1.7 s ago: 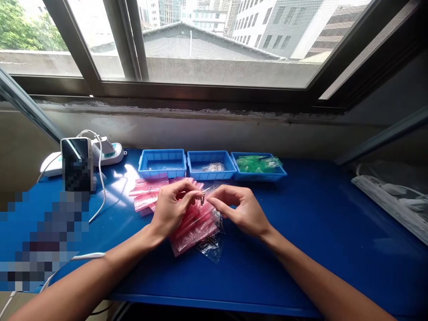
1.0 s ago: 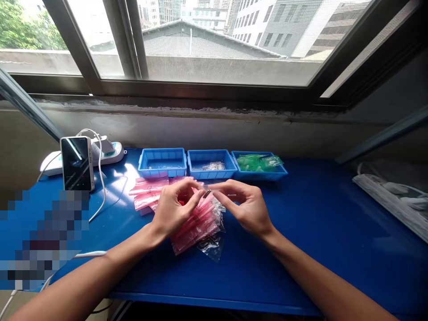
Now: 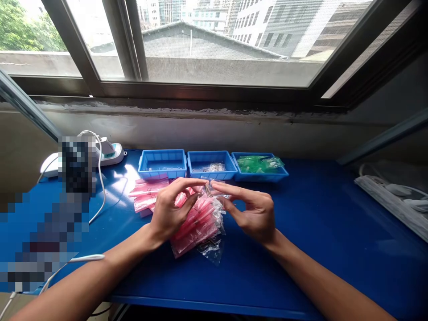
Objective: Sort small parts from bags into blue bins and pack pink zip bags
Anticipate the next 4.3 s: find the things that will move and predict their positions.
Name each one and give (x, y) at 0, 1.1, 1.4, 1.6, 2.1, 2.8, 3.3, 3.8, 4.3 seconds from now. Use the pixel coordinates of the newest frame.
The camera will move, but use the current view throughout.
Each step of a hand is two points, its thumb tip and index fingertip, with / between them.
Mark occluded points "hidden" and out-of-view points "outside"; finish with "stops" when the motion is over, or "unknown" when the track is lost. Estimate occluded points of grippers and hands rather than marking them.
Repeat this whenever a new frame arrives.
small clear bag of metal parts: (209, 189) (208, 190) (209, 189) (207, 189) (219, 169) (217, 165) hidden hidden hidden
small clear bag of metal parts: hidden hidden hidden hidden hidden (219, 193) (215, 185) (208, 191) (207, 192)
left hand: (196, 192)/(206, 183) (203, 193)/(205, 193) (200, 193)/(208, 190) (200, 193)/(203, 193) (197, 184)/(199, 192) (203, 190)/(203, 201) (201, 188)/(202, 191) (207, 193)/(201, 202) (205, 194)/(204, 198)
right hand: (218, 198)/(210, 188) (216, 195)/(208, 189) (220, 197)/(208, 188) (217, 197)/(207, 192) (225, 172)/(219, 178) (224, 198)/(216, 187) (224, 183)/(217, 184) (210, 196)/(207, 200) (212, 196)/(205, 193)

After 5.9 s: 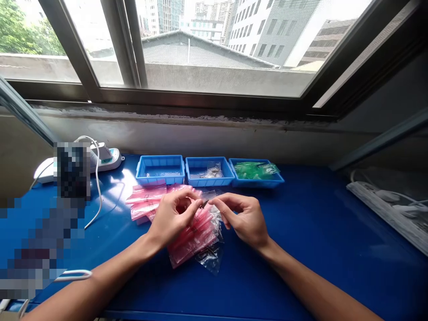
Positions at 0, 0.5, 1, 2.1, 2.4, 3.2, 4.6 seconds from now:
small clear bag of metal parts: hidden hidden hidden (219, 200) (222, 201) (207, 197) (206, 194)
left hand: (206, 200)/(201, 211) (198, 200)/(205, 191) (202, 198)/(195, 214) (198, 193)/(200, 212) (200, 196)/(200, 213) (203, 198)/(201, 202) (197, 200)/(201, 197)
right hand: (211, 200)/(209, 208) (215, 203)/(207, 193) (207, 210)/(204, 217) (225, 204)/(220, 195) (230, 197)/(224, 195) (211, 198)/(214, 201) (219, 205)/(208, 192)

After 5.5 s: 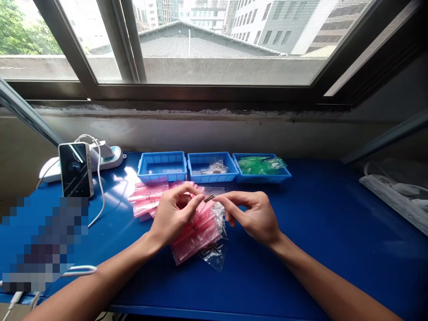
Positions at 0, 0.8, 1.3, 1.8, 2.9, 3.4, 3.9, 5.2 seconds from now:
small clear bag of metal parts: (211, 196) (210, 197) (221, 179) hidden hidden hidden hidden hidden
small clear bag of metal parts: hidden hidden hidden hidden (223, 194) (210, 195) (212, 200) (212, 201)
left hand: (208, 195)/(201, 204) (204, 196)/(203, 199) (201, 189)/(203, 194) (202, 191)/(203, 198) (203, 192)/(203, 199) (209, 198)/(205, 205) (207, 201)/(209, 208) (208, 201)/(208, 203)
right hand: (217, 198)/(211, 204) (219, 200)/(210, 197) (227, 179)/(223, 188) (220, 209)/(211, 198) (227, 191)/(228, 199) (211, 203)/(215, 204) (214, 198)/(217, 205) (217, 200)/(215, 204)

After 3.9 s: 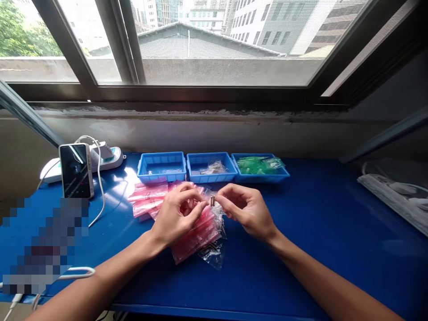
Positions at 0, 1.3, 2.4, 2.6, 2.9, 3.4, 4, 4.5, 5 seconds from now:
small clear bag of metal parts: (211, 200) (211, 201) (209, 193) (209, 202) (208, 204) (217, 168) hidden hidden hidden
small clear bag of metal parts: hidden hidden hidden hidden hidden hidden (218, 204) (211, 194) (209, 201)
left hand: (206, 201)/(208, 208) (207, 201)/(207, 203) (201, 197)/(206, 190) (204, 199)/(201, 207) (203, 196)/(197, 209) (199, 190)/(202, 192) (200, 194)/(204, 200) (208, 199)/(208, 200) (207, 199)/(203, 208)
right hand: (213, 198)/(216, 205) (216, 200)/(214, 204) (216, 201)/(208, 192) (213, 202)/(207, 205) (212, 203)/(211, 211) (229, 171)/(220, 172) (222, 209)/(215, 206) (213, 197)/(213, 196) (210, 201)/(210, 208)

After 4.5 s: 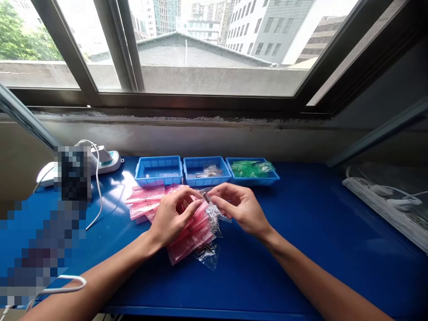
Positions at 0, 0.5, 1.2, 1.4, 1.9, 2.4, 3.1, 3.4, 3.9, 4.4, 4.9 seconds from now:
small clear bag of metal parts: (206, 196) (204, 203) (203, 196) (203, 196) (205, 201) (202, 199) (202, 206) (216, 173) hidden hidden hidden
small clear bag of metal parts: hidden hidden hidden hidden hidden hidden hidden hidden (215, 206) (215, 196) (205, 199)
left hand: (203, 201)/(203, 202) (202, 201)/(199, 210) (192, 201)/(201, 197) (192, 200)/(201, 197) (204, 200)/(200, 213) (198, 200)/(202, 198) (198, 200)/(196, 210) (192, 190)/(196, 195) (196, 196)/(199, 202) (197, 196)/(199, 199) (204, 202)/(200, 209)
right hand: (208, 199)/(208, 198) (205, 203)/(205, 210) (211, 205)/(201, 197) (212, 204)/(201, 196) (209, 201)/(208, 212) (209, 201)/(202, 198) (205, 209)/(203, 216) (220, 178)/(215, 184) (216, 214)/(210, 203) (218, 194)/(217, 200) (208, 202)/(206, 208)

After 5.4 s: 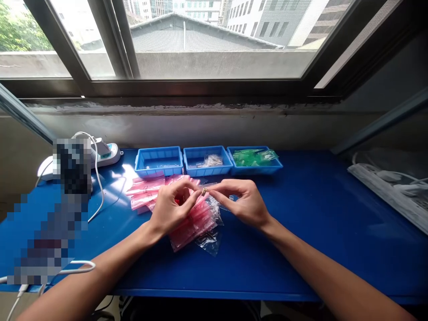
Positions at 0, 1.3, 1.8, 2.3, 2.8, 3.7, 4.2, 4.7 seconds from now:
small clear bag of metal parts: (205, 191) (206, 194) (203, 185) (206, 193) (230, 156) hidden hidden hidden
left hand: (204, 193)/(199, 198) (204, 189)/(199, 203) (196, 190)/(204, 185) (201, 189)/(199, 198) (198, 189)/(202, 193) (201, 193)/(204, 201) (205, 192)/(204, 195) (203, 192)/(200, 195)
right hand: (208, 193)/(203, 194) (208, 192)/(213, 209) (211, 193)/(202, 186) (210, 193)/(208, 203) (234, 156)/(229, 163) (220, 190)/(215, 191) (207, 189)/(210, 191) (207, 193)/(205, 197)

